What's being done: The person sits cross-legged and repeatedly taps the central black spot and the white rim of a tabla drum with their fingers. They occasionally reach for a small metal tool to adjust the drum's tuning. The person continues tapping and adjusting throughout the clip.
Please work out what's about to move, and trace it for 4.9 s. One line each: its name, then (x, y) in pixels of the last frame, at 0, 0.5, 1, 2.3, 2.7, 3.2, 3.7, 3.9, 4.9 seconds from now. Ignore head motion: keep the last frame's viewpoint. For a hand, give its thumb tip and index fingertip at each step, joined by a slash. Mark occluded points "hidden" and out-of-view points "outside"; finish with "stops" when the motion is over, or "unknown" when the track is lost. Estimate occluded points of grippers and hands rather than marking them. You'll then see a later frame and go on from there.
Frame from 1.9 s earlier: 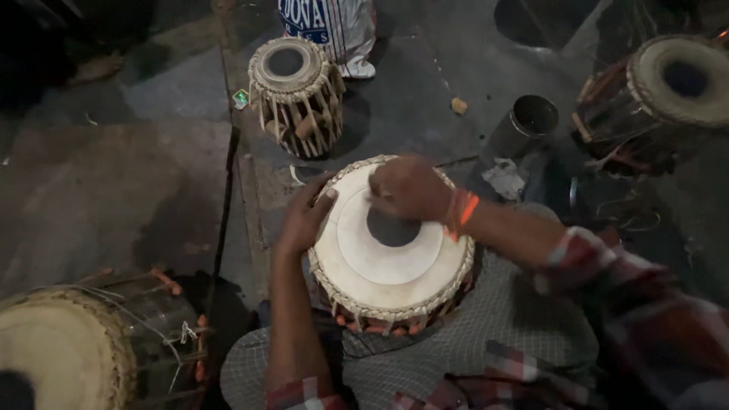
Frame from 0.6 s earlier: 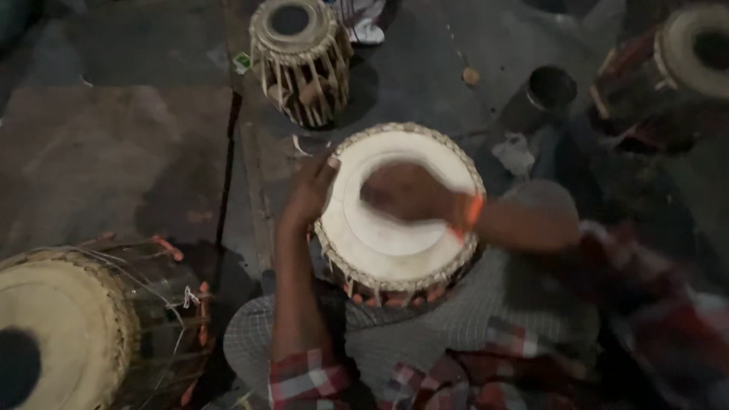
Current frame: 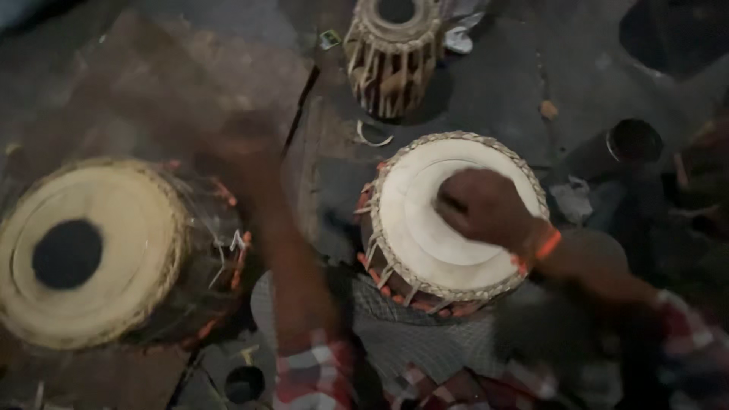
left hand: (252, 105)/(201, 84) (236, 117)/(190, 109) (400, 156)/(400, 146) (401, 159)/(398, 144) (402, 152)/(394, 134) (44, 129)/outside (399, 163)/(400, 141) (396, 157)/(400, 140) (93, 140)/(36, 144)
right hand: (438, 203)/(447, 194) (427, 241)/(430, 228) (437, 188)/(447, 181) (427, 233)/(428, 224) (420, 252)/(427, 241) (446, 213)/(451, 198) (440, 184)/(450, 179) (433, 215)/(444, 206) (440, 211)/(448, 204)

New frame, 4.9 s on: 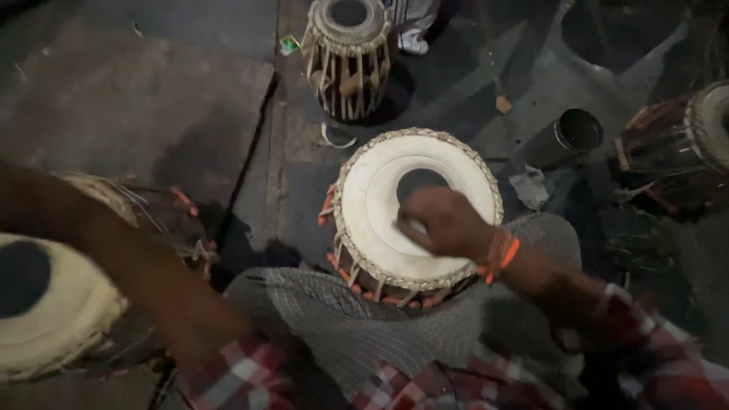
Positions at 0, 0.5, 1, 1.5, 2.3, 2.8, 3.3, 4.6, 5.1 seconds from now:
left hand: (38, 161)/outside (357, 162)/(361, 145) (359, 165)/(364, 147) (360, 162)/(366, 146) (353, 160)/(363, 147) (355, 160)/(364, 145) (356, 159)/(366, 147) (361, 166)/(365, 149) (347, 159)/(349, 150)
right hand: (404, 208)/(411, 201) (404, 199)/(411, 191) (398, 188)/(409, 183) (378, 203)/(395, 193) (365, 192)/(386, 182) (367, 204)/(379, 196) (371, 229)/(385, 213) (369, 247)/(377, 238) (396, 212)/(411, 205)

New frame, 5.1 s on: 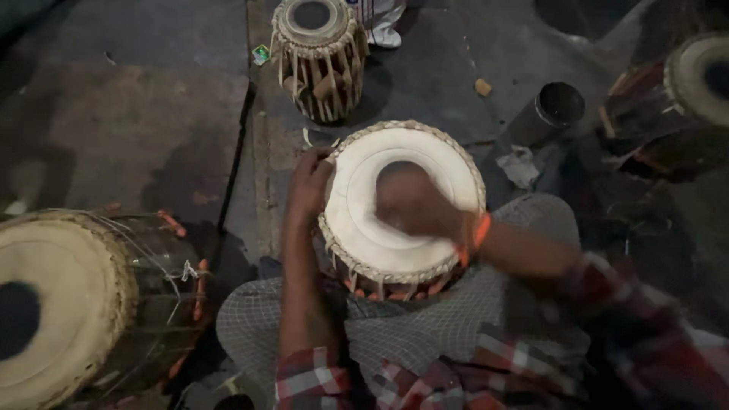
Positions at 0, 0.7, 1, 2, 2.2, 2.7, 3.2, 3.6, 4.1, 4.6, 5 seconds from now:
right hand: (383, 208)/(397, 199) (381, 210)/(397, 202) (382, 173)/(399, 166) (376, 200)/(389, 188) (376, 246)/(384, 239) (378, 230)/(389, 221) (384, 210)/(400, 204) (381, 236)/(391, 225) (350, 191)/(374, 179) (364, 173)/(386, 162) (371, 204)/(386, 196)

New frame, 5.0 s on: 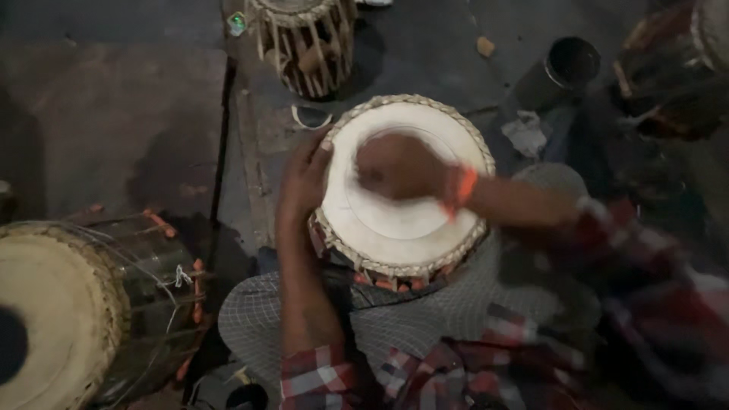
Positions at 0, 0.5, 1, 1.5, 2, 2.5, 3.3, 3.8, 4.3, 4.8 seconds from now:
right hand: (369, 185)/(385, 175) (364, 177)/(379, 169) (372, 163)/(383, 155) (384, 161)/(405, 153) (384, 193)/(401, 185) (380, 215)/(396, 204) (371, 236)/(385, 207) (378, 228)/(397, 207) (385, 238)/(401, 220) (383, 238)/(399, 226)

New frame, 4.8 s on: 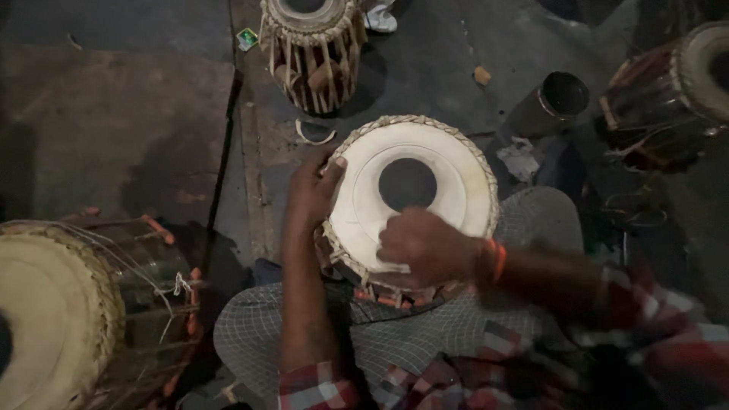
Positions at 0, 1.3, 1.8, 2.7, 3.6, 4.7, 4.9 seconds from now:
left hand: (341, 161)/(337, 147) (336, 161)/(335, 147) (336, 159)/(337, 147) (334, 160)/(335, 150) (331, 157)/(324, 160) (332, 159)/(333, 132) (334, 158)/(331, 133)
right hand: (385, 255)/(400, 244) (340, 175)/(361, 159) (342, 171)/(365, 156) (341, 177)/(353, 164) (369, 234)/(377, 226) (372, 162)/(390, 158) (377, 195)/(394, 188)

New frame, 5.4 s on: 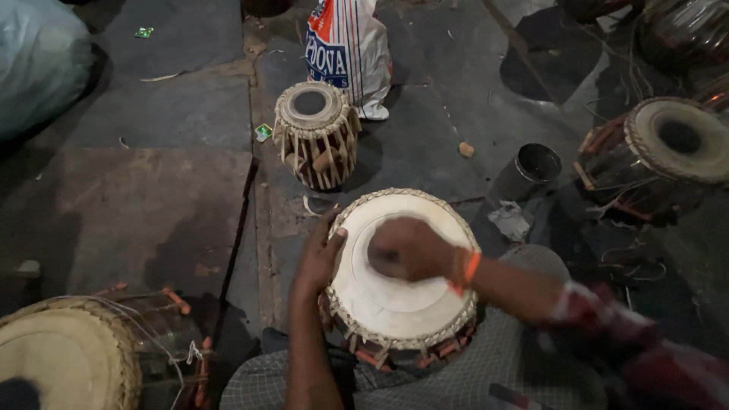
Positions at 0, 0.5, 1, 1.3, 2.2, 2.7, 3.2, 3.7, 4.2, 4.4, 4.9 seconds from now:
left hand: (344, 230)/(338, 209) (342, 229)/(336, 209) (340, 230)/(336, 210) (341, 232)/(336, 212) (342, 233)/(336, 214) (338, 230)/(326, 228) (344, 232)/(334, 209) (343, 234)/(337, 209) (350, 233)/(339, 213) (348, 234)/(336, 216) (351, 236)/(344, 213)
right hand: (377, 270)/(389, 258) (377, 271)/(395, 258) (376, 267)/(398, 255) (375, 251)/(392, 242) (377, 310)/(395, 296) (379, 314)/(385, 300) (376, 320)/(388, 306) (378, 333)/(394, 319) (376, 343)/(387, 324) (380, 256)/(397, 248) (372, 252)/(384, 244)

